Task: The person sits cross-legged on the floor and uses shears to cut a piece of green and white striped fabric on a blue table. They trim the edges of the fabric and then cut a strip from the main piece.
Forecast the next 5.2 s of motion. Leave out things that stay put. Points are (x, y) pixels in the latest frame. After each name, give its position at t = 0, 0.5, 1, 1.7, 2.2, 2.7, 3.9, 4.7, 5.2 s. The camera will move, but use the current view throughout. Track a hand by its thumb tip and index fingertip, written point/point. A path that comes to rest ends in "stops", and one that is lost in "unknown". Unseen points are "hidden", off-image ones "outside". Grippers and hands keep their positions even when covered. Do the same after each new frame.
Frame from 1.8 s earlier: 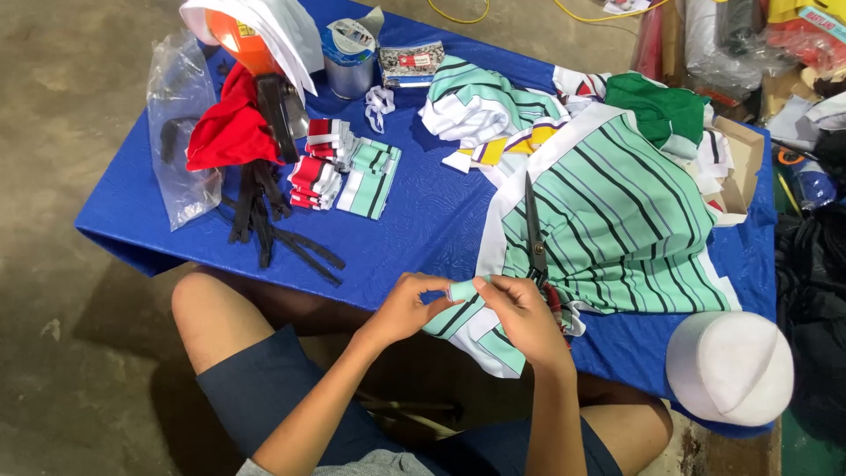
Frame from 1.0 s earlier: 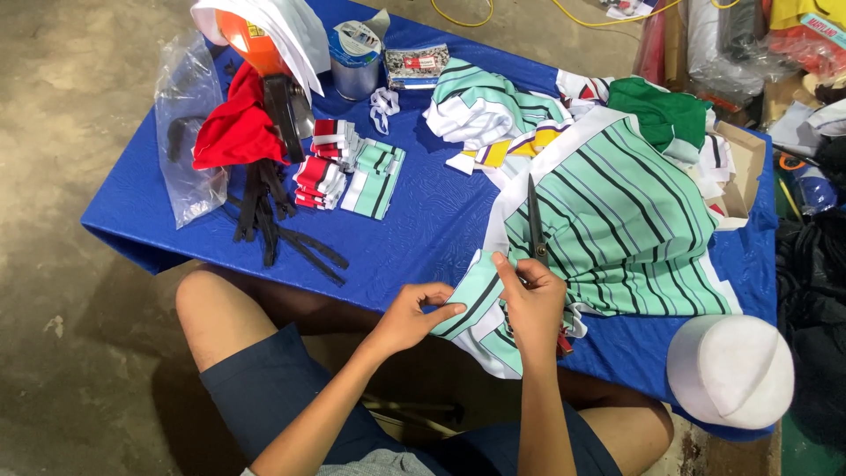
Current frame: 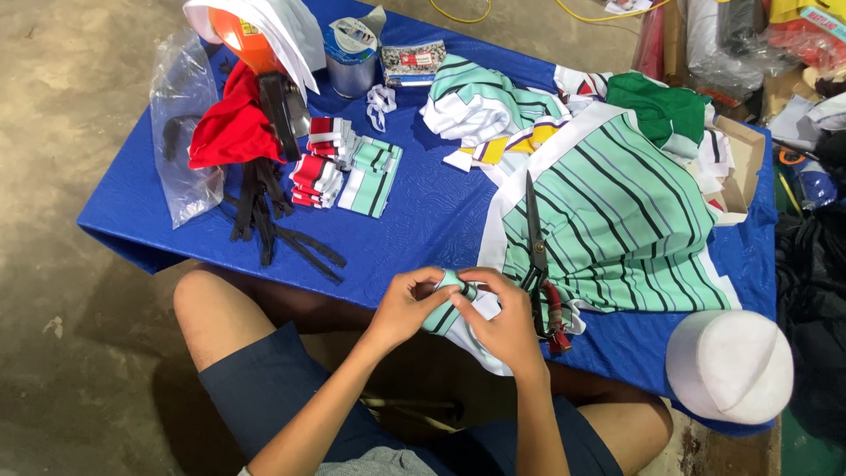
small mint striped fabric strip: (447, 301) (448, 298) (447, 290) (440, 286) (436, 282) (431, 287) stops
left hand: (460, 290)/(458, 283) (460, 298)/(444, 277) (444, 269)/(456, 269) (439, 251)/(445, 253) (435, 240)/(441, 239) (433, 240)/(430, 219) (450, 263)/(437, 223) (451, 269)/(448, 231) (448, 265)/(443, 221)
right hand: (450, 296)/(457, 279) (459, 299)/(461, 294) (455, 272)/(459, 266) (445, 282)/(450, 277) (446, 275)/(450, 278) (441, 286)/(445, 259) (452, 272)/(461, 249) (455, 270)/(461, 249) (457, 265)/(456, 252)

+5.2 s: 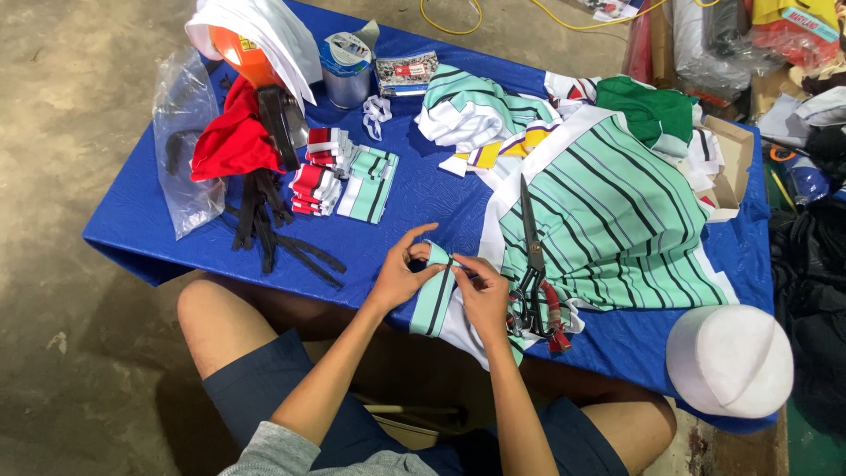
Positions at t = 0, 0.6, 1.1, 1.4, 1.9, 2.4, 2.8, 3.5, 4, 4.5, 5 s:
left hand: (445, 267)/(439, 224) (455, 268)/(450, 253) (451, 274)/(448, 261) (446, 262)/(441, 240) (438, 255)/(432, 237) (443, 266)/(440, 235) (444, 260)/(444, 243) (443, 263)/(438, 247) (448, 266)/(444, 249) (443, 258)/(444, 259) (429, 249)/(430, 241)
right hand: (454, 267)/(453, 254) (461, 264)/(455, 264) (467, 259)/(457, 267) (450, 265)/(455, 257) (440, 288)/(445, 262) (452, 270)/(458, 251) (457, 267)/(463, 260) (457, 274)/(455, 256) (464, 270)/(457, 264) (470, 265)/(458, 269) (446, 282)/(447, 259)

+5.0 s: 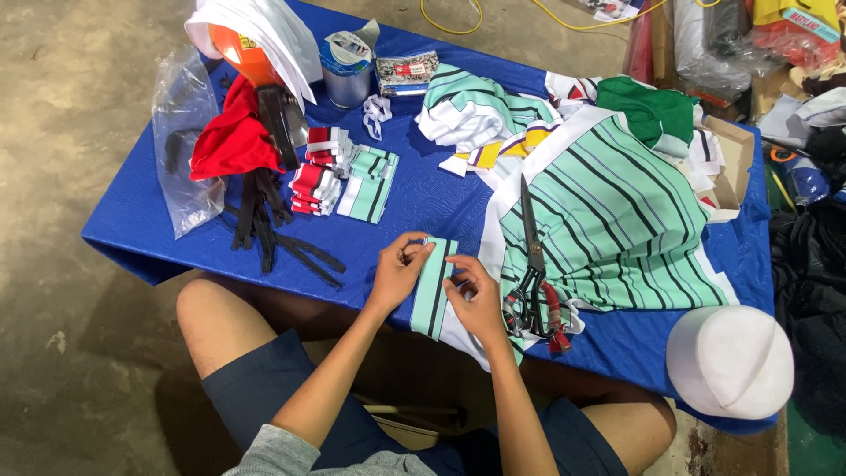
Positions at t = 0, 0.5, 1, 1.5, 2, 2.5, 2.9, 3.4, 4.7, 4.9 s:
small mint striped fabric strip: (432, 287) (428, 285) (434, 284) (443, 280) (444, 279) (444, 274) (439, 271) (441, 273) (434, 273) (431, 263)
left hand: (429, 249)/(430, 241) (424, 244)/(423, 238) (425, 239)/(445, 237) (449, 260)/(449, 263) (449, 265)/(448, 266) (450, 269)/(447, 258) (442, 261)/(430, 229) (444, 268)/(439, 233) (448, 267)/(444, 253) (440, 257)/(437, 246)
right hand: (446, 283)/(447, 259) (441, 288)/(438, 263) (453, 274)/(449, 264) (466, 267)/(461, 259) (467, 267)/(463, 255) (459, 269)/(468, 248) (459, 270)/(472, 247) (462, 269)/(468, 239) (447, 271)/(464, 244) (432, 273)/(446, 258)

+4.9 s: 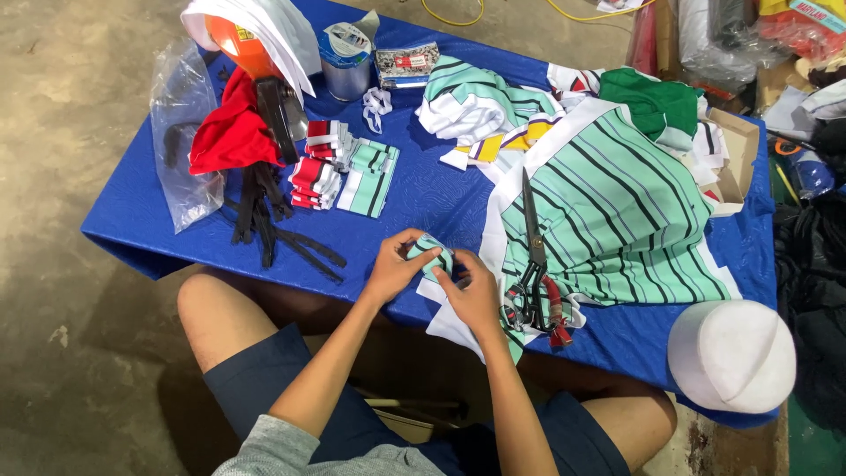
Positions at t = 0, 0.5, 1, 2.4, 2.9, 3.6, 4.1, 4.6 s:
small mint striped fabric strip: (430, 258) (434, 259) (436, 259) (445, 265) (449, 263) (446, 255) (445, 232) (366, 188)
left hand: (439, 252)/(436, 241) (436, 239)/(434, 230) (433, 242)/(425, 225) (455, 271)/(454, 259) (442, 261)/(441, 254) (438, 250)/(437, 245) (416, 238)/(420, 232) (412, 245)/(412, 240)
right hand: (431, 268)/(445, 253) (450, 264)/(443, 263) (465, 258)/(459, 252) (459, 270)/(459, 266) (451, 267)/(457, 258) (449, 264)/(453, 243) (450, 231)/(455, 228) (355, 182)/(367, 183)

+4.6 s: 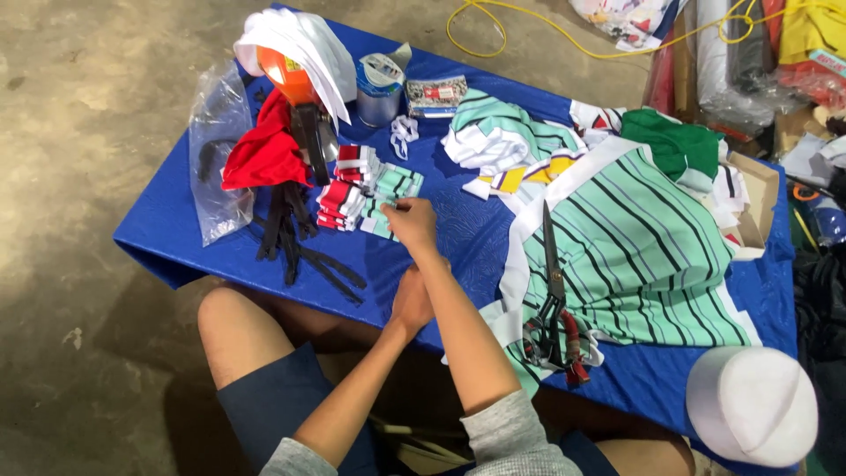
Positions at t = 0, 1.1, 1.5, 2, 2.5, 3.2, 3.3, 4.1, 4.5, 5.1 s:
large black shears with wrapped handles: (555, 288) (555, 288) (555, 288) (555, 288) (556, 283) (553, 285) (554, 283) (554, 283) (560, 284) (614, 231)
large mint striped fabric with white border: (627, 251) (627, 251) (627, 251) (627, 251) (627, 251) (627, 251) (630, 250) (632, 255) (637, 257) (603, 258)
left hand: (435, 270)/(435, 266) (363, 295)/(362, 296) (438, 276)/(434, 280) (447, 277)/(441, 284) (500, 318)/(496, 305) (504, 308)/(502, 303) (501, 311)/(500, 303) (500, 312)/(503, 304) (500, 307)/(501, 303) (461, 212)/(454, 203)
right hand: (382, 205)/(393, 206) (387, 212)/(392, 218) (380, 212)/(388, 200) (430, 245)/(434, 237) (528, 337)/(552, 329) (529, 333)/(546, 329) (533, 335)/(555, 329) (543, 327)/(556, 340) (549, 318)/(559, 336) (582, 281)/(590, 288)

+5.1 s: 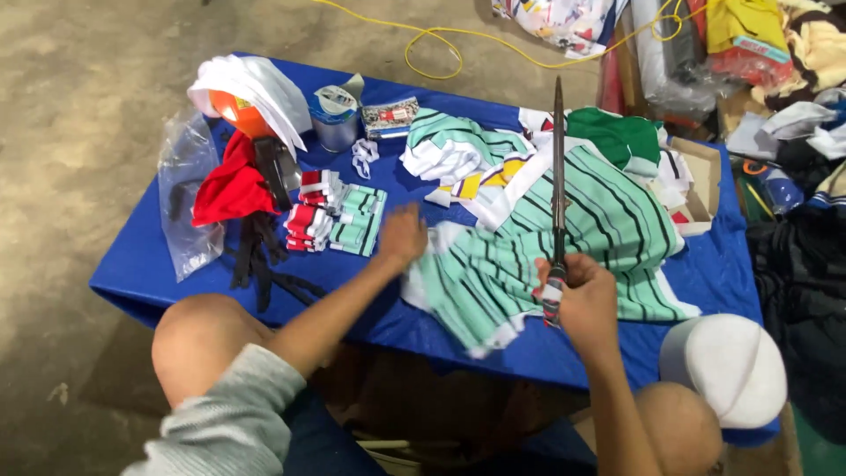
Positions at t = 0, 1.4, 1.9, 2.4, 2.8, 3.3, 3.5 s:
large black shears with wrapped handles: (559, 218) (536, 249) (514, 250) (505, 254) stops
large mint striped fabric with white border: (562, 247) (529, 250) (538, 246) (530, 242) (535, 235) (525, 237) (526, 239)
left hand: (423, 220)/(416, 213) (451, 282)/(450, 269) (455, 238)/(438, 200) (462, 193)/(439, 166) (415, 245)/(392, 254) (436, 266)/(419, 241) (408, 279)/(392, 251)
right hand: (534, 268)/(543, 273) (510, 290)/(511, 299) (490, 291)/(493, 297) (480, 291)/(481, 298) (480, 287)/(479, 290) (484, 287)/(475, 292) (482, 285)/(473, 295)

